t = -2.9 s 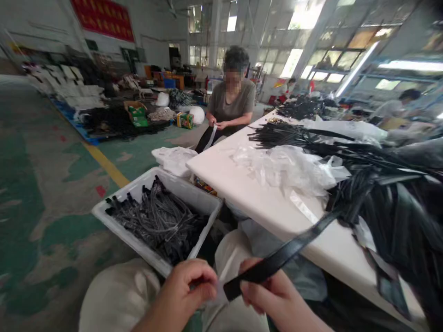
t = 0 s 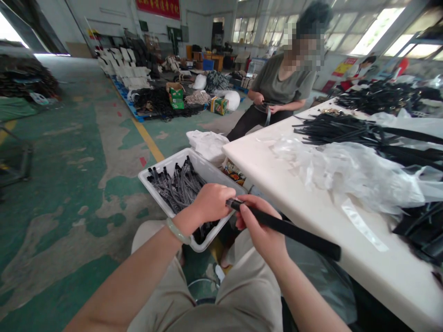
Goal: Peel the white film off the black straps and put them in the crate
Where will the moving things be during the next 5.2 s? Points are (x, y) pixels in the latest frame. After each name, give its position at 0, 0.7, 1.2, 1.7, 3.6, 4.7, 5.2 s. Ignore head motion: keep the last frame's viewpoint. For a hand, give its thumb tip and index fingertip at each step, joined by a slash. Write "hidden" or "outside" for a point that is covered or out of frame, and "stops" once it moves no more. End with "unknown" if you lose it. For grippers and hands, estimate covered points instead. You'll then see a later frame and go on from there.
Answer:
black strap: (253, 212) (192, 165) (205, 183) hidden hidden hidden hidden
translucent white film sleeve: (211, 205) (181, 178) (203, 184) hidden hidden hidden hidden
black strap: hidden hidden hidden hidden outside (377, 214) (313, 221)
translucent white film sleeve: (363, 226) (363, 226) (363, 226) (361, 207) (276, 232) (250, 245) (226, 214)
left hand: (232, 201)/(228, 204) (195, 165)/(198, 166) (202, 183)/(213, 178) (313, 211)/(325, 202) (286, 228)/(264, 234) (253, 244)/(252, 251) (229, 208)/(228, 217)
right hand: (245, 202)/(241, 201) (207, 167)/(209, 170) (205, 191)/(208, 187) (372, 223)/(369, 224) outside (310, 219)/(288, 219) (310, 205)/(286, 212)

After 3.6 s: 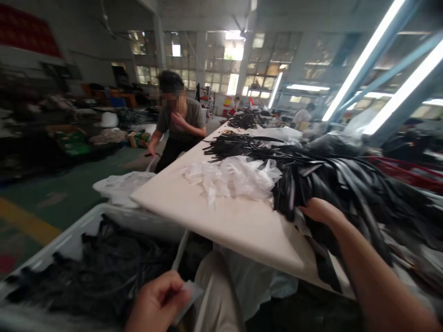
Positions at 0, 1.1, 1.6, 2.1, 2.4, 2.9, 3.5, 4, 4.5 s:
black strap: (325, 189) (247, 225) (219, 254) (192, 268) (191, 322) (189, 312) (90, 319) (16, 290) (91, 294)
translucent white film sleeve: (188, 298) outside (135, 310) (107, 313) outside outside outside (23, 301) (86, 288)
left hand: (190, 291)/(180, 310) outside (133, 301)/(139, 313) (115, 301)/(120, 301) outside/(143, 323) outside/(154, 291) (71, 281)/(152, 255) (98, 200)/(98, 188) (125, 307)/(138, 272)
right hand: (298, 207)/(308, 212) (209, 262)/(200, 267) (204, 247)/(195, 262) (196, 245)/(192, 263) (143, 312)/(146, 321) (145, 294)/(147, 318) (96, 288)/(110, 307) (43, 236)/(38, 235) outside/(116, 313)

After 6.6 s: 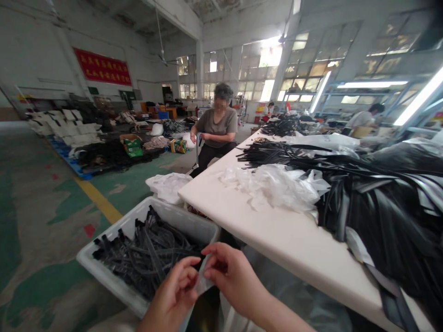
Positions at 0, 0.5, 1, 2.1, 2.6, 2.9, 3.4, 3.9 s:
black strap: hidden (343, 190) (318, 205) (268, 245) (290, 267) (278, 265) (256, 264) (240, 274)
translucent white film sleeve: (202, 279) hidden hidden (209, 329) (202, 322) (196, 329) outside (183, 330)
right hand: (204, 276)/(198, 258) (317, 210)/(319, 214) (294, 234)/(303, 246) (211, 318)/(221, 316) (222, 294)/(214, 290) (233, 273)/(227, 283) (235, 267)/(228, 272) (208, 290)/(210, 319)

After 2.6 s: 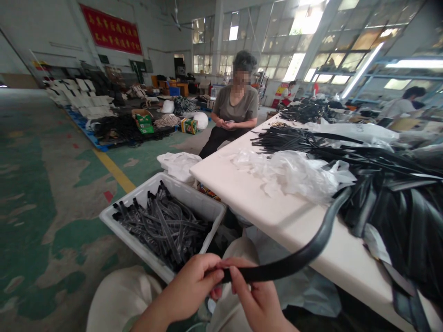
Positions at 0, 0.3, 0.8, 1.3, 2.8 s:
black strap: (308, 252) (294, 248) (269, 244) (252, 251) (206, 240)
translucent white film sleeve: (213, 284) (208, 289) (188, 301) (195, 287) (179, 262)
left hand: (226, 273)/(225, 283) (229, 265)/(229, 291) (231, 255)/(228, 234) (213, 235)/(224, 239) (209, 219)/(198, 242)
right hand: (234, 265)/(225, 260) (246, 249)/(238, 256) (249, 244)/(239, 247) (220, 260)/(220, 283) (223, 234)/(222, 239)

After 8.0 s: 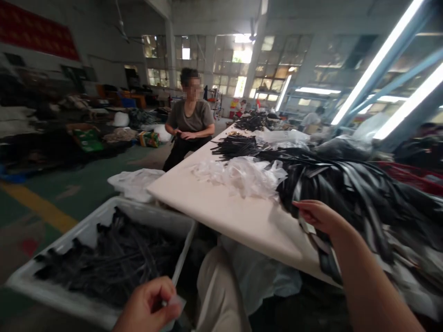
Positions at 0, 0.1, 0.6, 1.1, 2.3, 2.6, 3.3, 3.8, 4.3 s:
black strap: (308, 180) (290, 180) (238, 216) (237, 220) (245, 226) (243, 221) (228, 245) (226, 252) (231, 258)
translucent white film sleeve: (176, 305) (173, 312) outside outside (168, 330) outside outside outside outside
left hand: (183, 304)/(165, 316) (180, 308)/(163, 316) outside outside (181, 311)/(181, 316) (180, 313)/(179, 315) (179, 290)/(185, 273) (184, 280)/(186, 252) (192, 273)/(193, 246)
right hand: (289, 201)/(301, 211) (285, 211)/(294, 221) (179, 319)/(192, 316) (189, 324)/outside (191, 289)/(190, 295) (214, 253)/(209, 251) (191, 272)/(188, 272) (194, 273)/(190, 270) (193, 277)/(187, 272)

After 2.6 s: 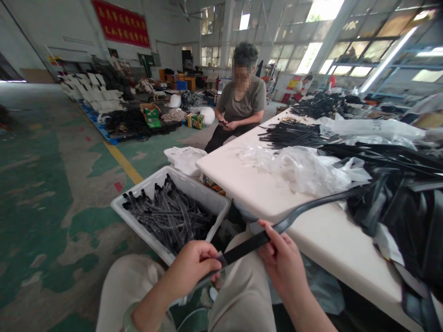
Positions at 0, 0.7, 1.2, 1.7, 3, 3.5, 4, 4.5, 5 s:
black strap: (301, 210) (276, 228) (274, 234) (278, 241) (288, 247) (304, 262) (342, 266) (324, 260) (304, 238)
translucent white film sleeve: (202, 280) (193, 276) (193, 283) (201, 272) (196, 263) (207, 260) (207, 263) (208, 253) (202, 261)
left hand: (223, 263)/(221, 265) (224, 247)/(226, 237) (231, 241)/(229, 220) (237, 239)/(235, 218) (218, 258)/(219, 262) (211, 262)/(218, 251) (188, 261)/(180, 280) (227, 243)/(228, 239) (238, 244)/(231, 262)
right hand: (262, 230)/(253, 227) (239, 237)/(233, 236) (241, 239)/(236, 236) (239, 242)/(232, 236) (243, 255)/(237, 246) (243, 255)/(240, 252) (286, 242)/(284, 239) (253, 247)/(251, 247) (274, 237)/(272, 233)

